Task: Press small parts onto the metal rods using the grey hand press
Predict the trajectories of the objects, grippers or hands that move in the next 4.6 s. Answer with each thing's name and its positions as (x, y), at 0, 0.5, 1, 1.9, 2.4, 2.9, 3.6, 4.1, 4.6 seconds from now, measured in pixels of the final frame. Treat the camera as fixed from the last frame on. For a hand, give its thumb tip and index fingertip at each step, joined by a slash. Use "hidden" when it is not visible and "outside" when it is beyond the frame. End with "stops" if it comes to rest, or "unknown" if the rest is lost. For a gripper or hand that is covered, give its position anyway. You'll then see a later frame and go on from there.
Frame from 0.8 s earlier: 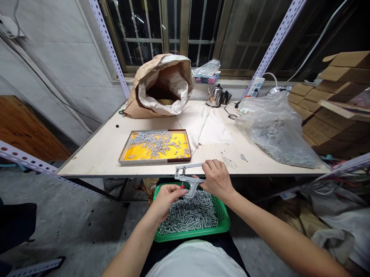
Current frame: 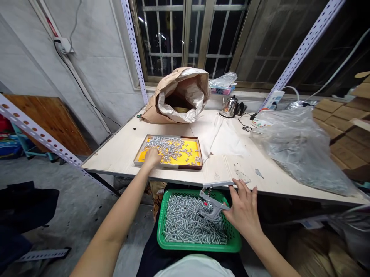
grey hand press: (214, 204) (208, 190) (205, 195) (205, 196) (203, 194) (201, 191) (210, 207) (217, 210) (212, 193)
small metal part: hidden (189, 186) (195, 200) (195, 202) (194, 200) (193, 196) (191, 209) hidden hidden
left hand: (162, 156)/(162, 155) (191, 185)/(187, 182) (196, 201)/(191, 180) (195, 203)/(192, 178) (195, 200)/(188, 178) (196, 197)/(194, 205) (192, 211)/(191, 217) (150, 158)/(151, 156) (179, 172)/(177, 172)
right hand: (228, 200)/(228, 186) (221, 190)/(221, 173) (220, 195)/(217, 175) (218, 195)/(219, 175) (215, 189)/(215, 180) (211, 187)/(214, 183) (223, 206)/(222, 187) (229, 208)/(230, 192) (225, 194)/(226, 177)

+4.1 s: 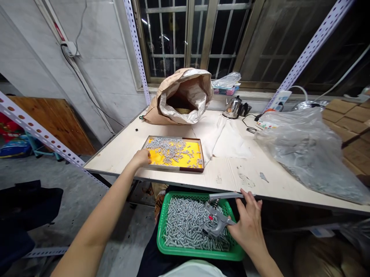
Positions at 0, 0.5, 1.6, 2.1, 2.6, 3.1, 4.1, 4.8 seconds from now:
grey hand press: (219, 215) (213, 197) (207, 198) (208, 199) (208, 201) (207, 199) (208, 214) (204, 207)
small metal part: hidden (178, 175) (197, 202) (198, 205) (198, 208) (198, 205) (200, 221) (196, 212)
left hand: (151, 160)/(152, 158) (179, 174)/(178, 175) (197, 204)/(193, 184) (196, 206)/(195, 184) (198, 210)/(197, 184) (198, 205)/(189, 182) (203, 222)/(200, 228) (196, 212)/(196, 219)
right hand: (231, 213)/(233, 197) (227, 198)/(228, 180) (221, 199)/(220, 178) (224, 200)/(222, 178) (224, 200)/(224, 177) (219, 194)/(220, 182) (219, 215)/(209, 200) (215, 206)/(208, 189)

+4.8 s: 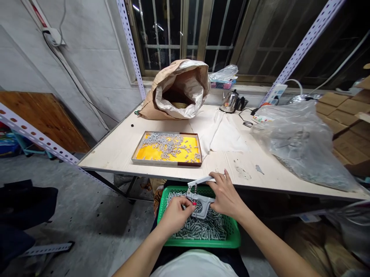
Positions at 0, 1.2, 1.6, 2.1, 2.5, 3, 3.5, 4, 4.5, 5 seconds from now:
grey hand press: (202, 200) (213, 200) (212, 188) (205, 188) (205, 186) (208, 184) (211, 183) (210, 182) (205, 184) (205, 189)
small metal part: hidden hidden (170, 160) (188, 184) (189, 181) (178, 147) hidden hidden hidden hidden
small metal part: hidden hidden hidden hidden hidden hidden hidden hidden (193, 187) (195, 196)
left hand: (195, 205)/(194, 212) (158, 146)/(155, 143) (171, 161)/(172, 159) (192, 185)/(190, 187) (189, 180)/(185, 182) (178, 150)/(178, 151) (151, 144)/(153, 145) (158, 147)/(158, 145) (195, 189)/(191, 186) (197, 200)/(194, 197)
right hand: (213, 199)/(206, 183) (225, 200)/(223, 185) (220, 189)/(222, 175) (212, 187)/(213, 172) (213, 185)/(215, 171) (213, 180)/(219, 170) (217, 180)/(223, 168) (217, 179)/(222, 167) (214, 181)/(216, 167) (211, 188)/(214, 171)

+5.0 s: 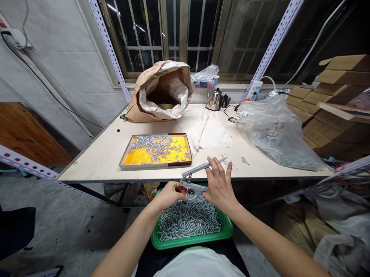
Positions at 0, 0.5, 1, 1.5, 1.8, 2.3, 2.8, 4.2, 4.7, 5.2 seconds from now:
grey hand press: (196, 187) (195, 178) (191, 182) (207, 180) (215, 182) (204, 182) (196, 182) (199, 187) stops
small metal part: (187, 195) (188, 185) (184, 190) (189, 211) hidden hidden hidden hidden hidden hidden
small metal part: hidden hidden hidden hidden hidden (151, 152) (186, 187) (191, 195) stops
left hand: (189, 199)/(186, 196) (183, 181)/(183, 180) (188, 191)/(186, 195) (188, 206)/(187, 207) (151, 155)/(151, 156) (155, 155)/(154, 156) (187, 184)/(176, 169) (190, 197)/(179, 172) (191, 200)/(182, 172) (193, 198)/(181, 173)
right hand: (202, 185)/(203, 169) (204, 177)/(204, 171) (200, 176)/(203, 171) (220, 179)/(218, 165) (223, 180)/(223, 166) (214, 180)/(214, 166) (207, 183)/(206, 165) (206, 185)/(207, 169) (207, 187)/(208, 170) (208, 184)/(207, 170)

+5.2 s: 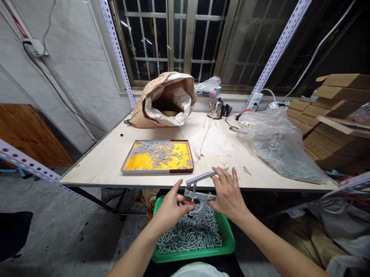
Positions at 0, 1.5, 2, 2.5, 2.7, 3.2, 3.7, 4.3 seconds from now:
grey hand press: (200, 197) (195, 194) (218, 202) (213, 199) (209, 192) (199, 197) (199, 197) (193, 191)
small metal part: (193, 206) (186, 201) hidden hidden hidden hidden hidden hidden
small metal part: hidden hidden hidden hidden (168, 172) (190, 204) (190, 204) (185, 197)
left hand: (195, 207)/(182, 181) (186, 204)/(187, 208) (179, 215)/(179, 211) unknown
right hand: (210, 193)/(209, 179) (208, 192)/(207, 179) (228, 197)/(228, 180) (225, 195)/(226, 182) (221, 192)/(221, 178) (212, 195)/(210, 178) (213, 193)/(210, 179) (202, 186)/(205, 183)

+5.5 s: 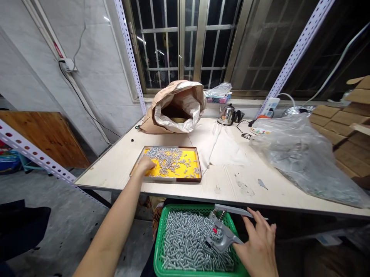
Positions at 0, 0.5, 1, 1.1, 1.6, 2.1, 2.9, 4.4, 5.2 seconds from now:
grey hand press: (224, 231) (217, 223) (208, 206) (207, 206) (208, 210) (207, 211) (206, 211) (209, 229) (246, 231)
small metal part: hidden hidden (197, 210) (197, 211) (197, 216) (195, 216) (195, 217) (197, 234) hidden
left hand: (155, 165)/(154, 163) (159, 166)/(159, 167) (200, 211)/(198, 211) (200, 212)/(198, 213) (198, 215)/(196, 219) (195, 216)/(195, 220) (196, 216)/(195, 221) (197, 236)/(198, 241) (205, 231)/(205, 219)
right hand: (234, 229)/(240, 216) (228, 222)/(233, 208) (222, 205)/(221, 187) (221, 206)/(220, 187) (220, 211)/(220, 190) (222, 212)/(221, 191) (221, 207)/(220, 189) (221, 233)/(211, 224) (232, 243)/(222, 242)

